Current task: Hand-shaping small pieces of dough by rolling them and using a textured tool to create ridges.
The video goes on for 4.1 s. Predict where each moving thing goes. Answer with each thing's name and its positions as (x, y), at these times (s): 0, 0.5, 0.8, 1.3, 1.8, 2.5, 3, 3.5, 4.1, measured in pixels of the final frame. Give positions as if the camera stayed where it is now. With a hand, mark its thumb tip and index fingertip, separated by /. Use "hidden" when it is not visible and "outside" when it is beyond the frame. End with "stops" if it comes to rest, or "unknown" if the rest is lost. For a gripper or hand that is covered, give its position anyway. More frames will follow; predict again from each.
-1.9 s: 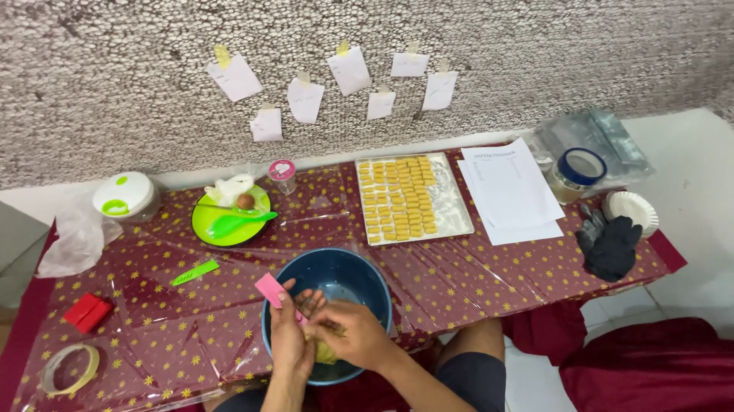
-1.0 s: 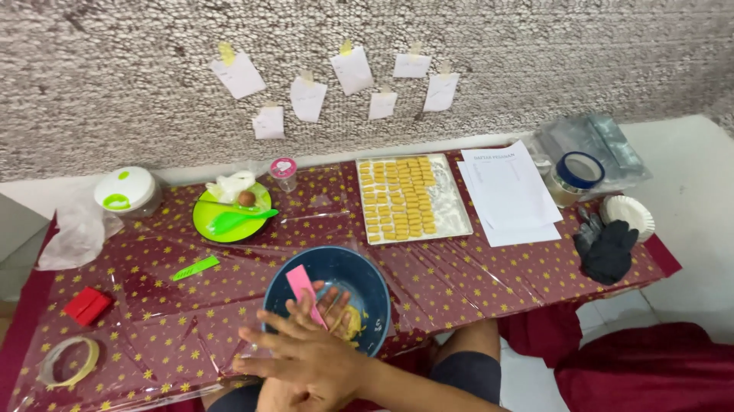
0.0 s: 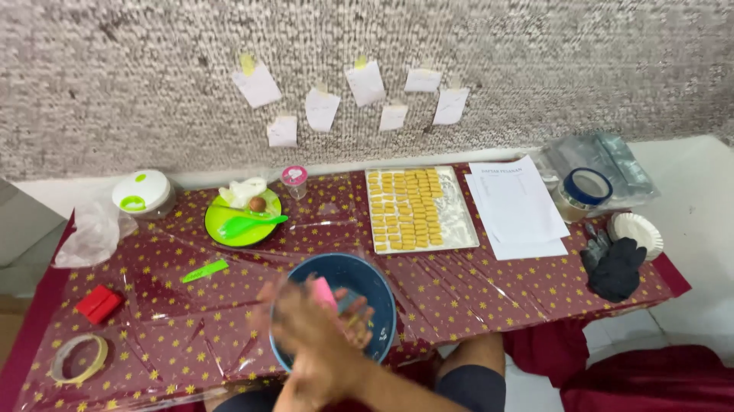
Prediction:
pink ridged dough paddle: (323, 294) (330, 292) (332, 294) (322, 297) (335, 300) (314, 294) (314, 283) (297, 288) (331, 307)
left hand: (299, 317)/(314, 279) (306, 301)/(323, 279) (303, 293)/(339, 280) (309, 317)/(320, 286) (297, 305)/(355, 292) (288, 309)/(324, 280) (307, 291)/(331, 268) (298, 285)/(312, 275) (314, 305)/(326, 328)
right hand: (287, 388)/(256, 318) (288, 382)/(255, 314) (290, 378)/(261, 309) (291, 411)/(250, 362) outside/(251, 365) (291, 406)/(252, 337) (279, 400)/(242, 343) (323, 287)/(314, 276) (330, 320)/(329, 310)

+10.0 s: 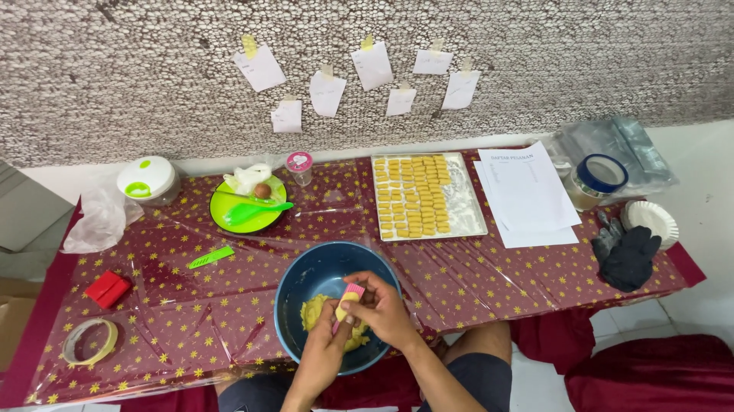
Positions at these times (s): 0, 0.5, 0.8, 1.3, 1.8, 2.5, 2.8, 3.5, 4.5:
left hand: (351, 313)/(356, 309) (341, 306)/(350, 317) (343, 304)/(350, 321) (341, 303)/(347, 316) (345, 308)/(352, 317) (342, 305)/(349, 319) (343, 304)/(349, 321) (346, 308)/(352, 314) (335, 303)/(337, 325)
right hand: (342, 305)/(342, 284) (344, 301)/(343, 285) (346, 299)/(345, 287) (346, 304)/(340, 281) (344, 299)/(341, 286) (346, 293)/(341, 284) (345, 292)/(341, 286) (346, 290)/(339, 290) (349, 284)/(339, 290)

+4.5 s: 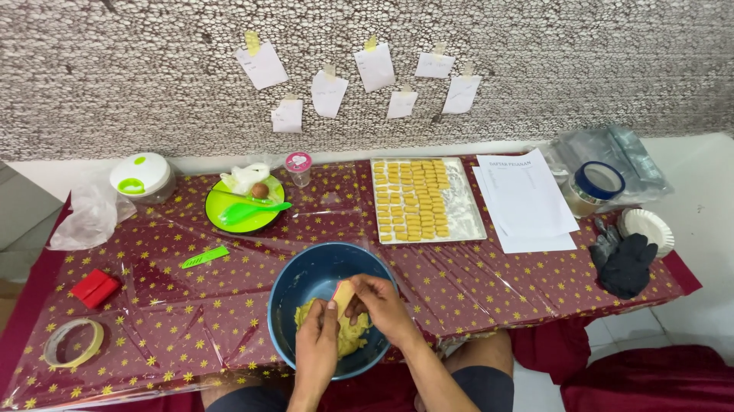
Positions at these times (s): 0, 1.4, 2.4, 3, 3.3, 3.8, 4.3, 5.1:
pink ridged dough paddle: (342, 299) (315, 301) (331, 298) (345, 300) stops
small piece of yellow dough: (343, 296) (317, 290) (332, 292) (347, 295) stops
left hand: (333, 304)/(335, 326) (301, 300)/(327, 295) (326, 305)/(340, 301) (338, 320)/(346, 293) (342, 313)/(349, 296) (327, 325)/(332, 290) stops
right hand: (347, 284)/(337, 291) (341, 316)/(329, 312) (332, 311)/(337, 269) (339, 301)/(347, 281) (339, 299)/(346, 283) (327, 317)/(336, 278) stops

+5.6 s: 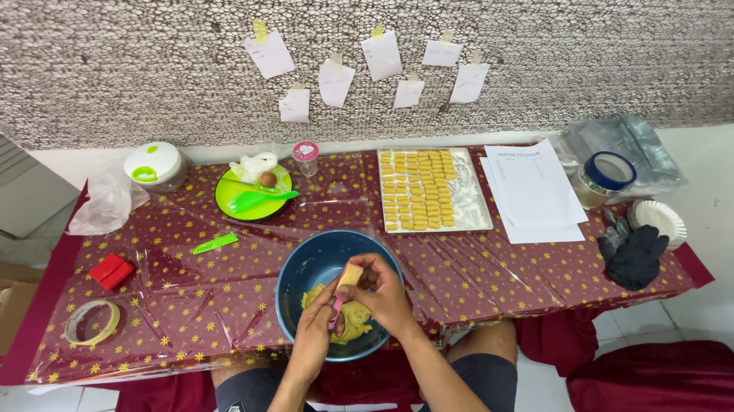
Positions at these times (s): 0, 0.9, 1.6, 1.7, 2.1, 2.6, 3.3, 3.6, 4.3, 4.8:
right hand: (339, 290)/(348, 265) (346, 282)/(351, 261) (346, 279)/(352, 260) (349, 277)/(354, 260) (350, 276)/(355, 259) (350, 275)/(355, 259) (353, 273)/(356, 259) (355, 271)/(356, 258) stops

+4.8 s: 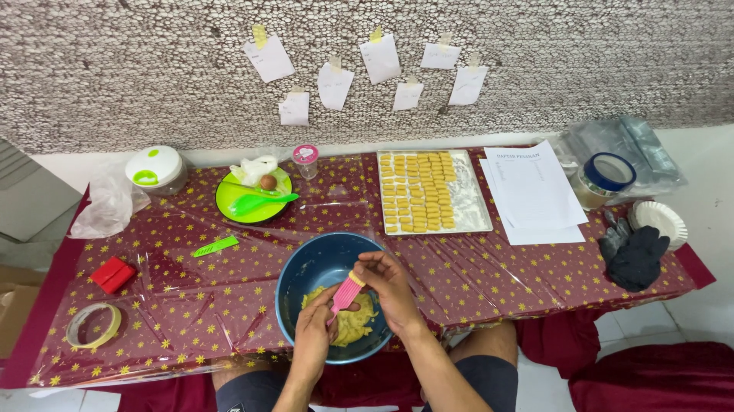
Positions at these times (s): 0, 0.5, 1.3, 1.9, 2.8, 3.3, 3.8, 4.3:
pink ridged dough paddle: (346, 293) (348, 293) (348, 291) (352, 288) (354, 297) (356, 298) (355, 299) (318, 276)
small piece of yellow dough: (357, 279) (360, 279) (360, 274) (362, 264) (429, 195) (449, 175) (446, 171) hidden
left hand: (330, 311)/(346, 282) (331, 310)/(348, 283) (330, 310)/(346, 282) (333, 307)/(348, 279) (339, 314)/(350, 288) (338, 310)/(350, 289) (338, 311)/(349, 289) (308, 300)/(311, 272)
right hand: (356, 270)/(357, 261) (360, 268)/(359, 261) (363, 262)/(354, 263) (366, 269)/(362, 265) (455, 188)/(453, 185) (455, 184)/(451, 178) (451, 185)/(448, 179) (419, 188)/(418, 174)

